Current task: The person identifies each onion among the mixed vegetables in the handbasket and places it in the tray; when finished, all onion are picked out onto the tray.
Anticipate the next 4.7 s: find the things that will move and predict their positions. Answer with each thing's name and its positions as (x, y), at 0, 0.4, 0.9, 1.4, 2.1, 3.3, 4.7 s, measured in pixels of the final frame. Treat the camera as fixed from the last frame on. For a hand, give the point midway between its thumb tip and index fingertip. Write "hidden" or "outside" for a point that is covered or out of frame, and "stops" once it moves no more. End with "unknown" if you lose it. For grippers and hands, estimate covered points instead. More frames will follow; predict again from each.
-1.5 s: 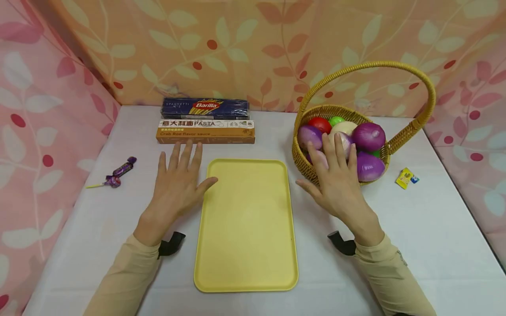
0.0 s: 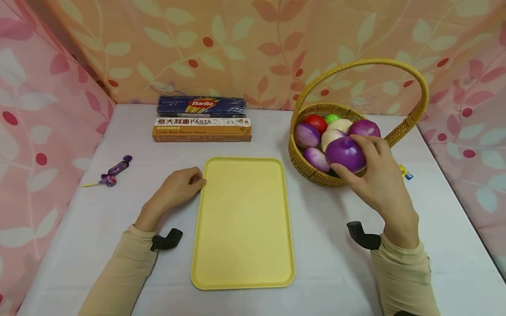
large purple onion: (346, 155) (271, 209) (260, 256) (263, 259) stops
magenta striped onion: (364, 131) (364, 131) (364, 131) (364, 131) (364, 131) (308, 171) (270, 219)
right hand: (341, 154) (267, 213) (255, 261) (258, 261) (303, 166) (301, 171) (265, 227)

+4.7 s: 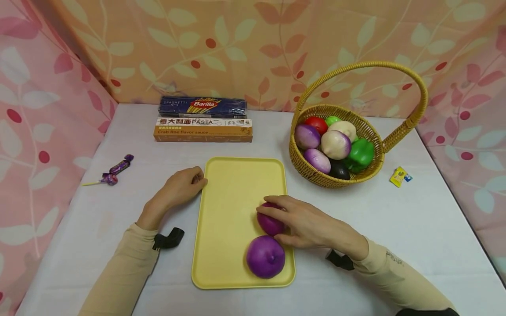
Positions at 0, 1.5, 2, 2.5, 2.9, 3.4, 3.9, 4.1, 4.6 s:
white onion with purple base: (335, 145) (321, 147) (276, 179) (271, 184) stops
right hand: (266, 226) (315, 151) (274, 181) (271, 187) (272, 187) (282, 174) (317, 148) (314, 154) (315, 146)

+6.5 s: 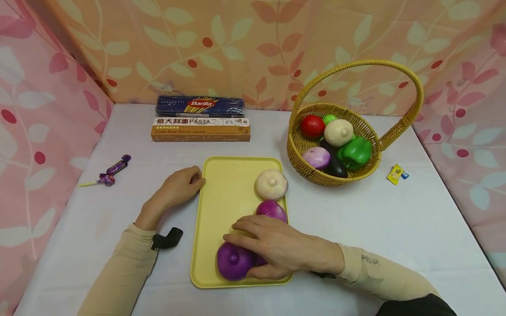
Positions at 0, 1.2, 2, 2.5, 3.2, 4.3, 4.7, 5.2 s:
small purple onion with pale base: (316, 158) (316, 154) (252, 197) (246, 208) (244, 213) stops
white onion: (338, 133) (338, 133) (338, 133) (338, 133) (338, 133) (337, 133) (335, 133) (281, 147)
right hand: (234, 255) (313, 149) (251, 198) (246, 212) (240, 217) (332, 132) (335, 130) (283, 147)

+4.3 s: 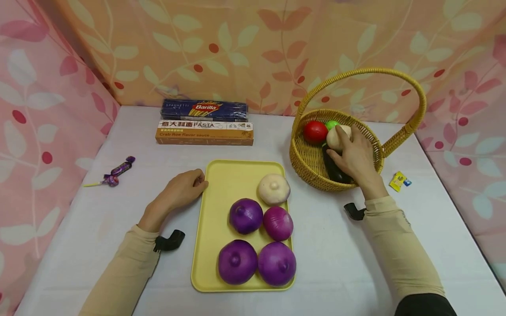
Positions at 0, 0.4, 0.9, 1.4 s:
white onion: (340, 138) (338, 138) (285, 151) hidden
right hand: (335, 138) (337, 135) (286, 151) unknown

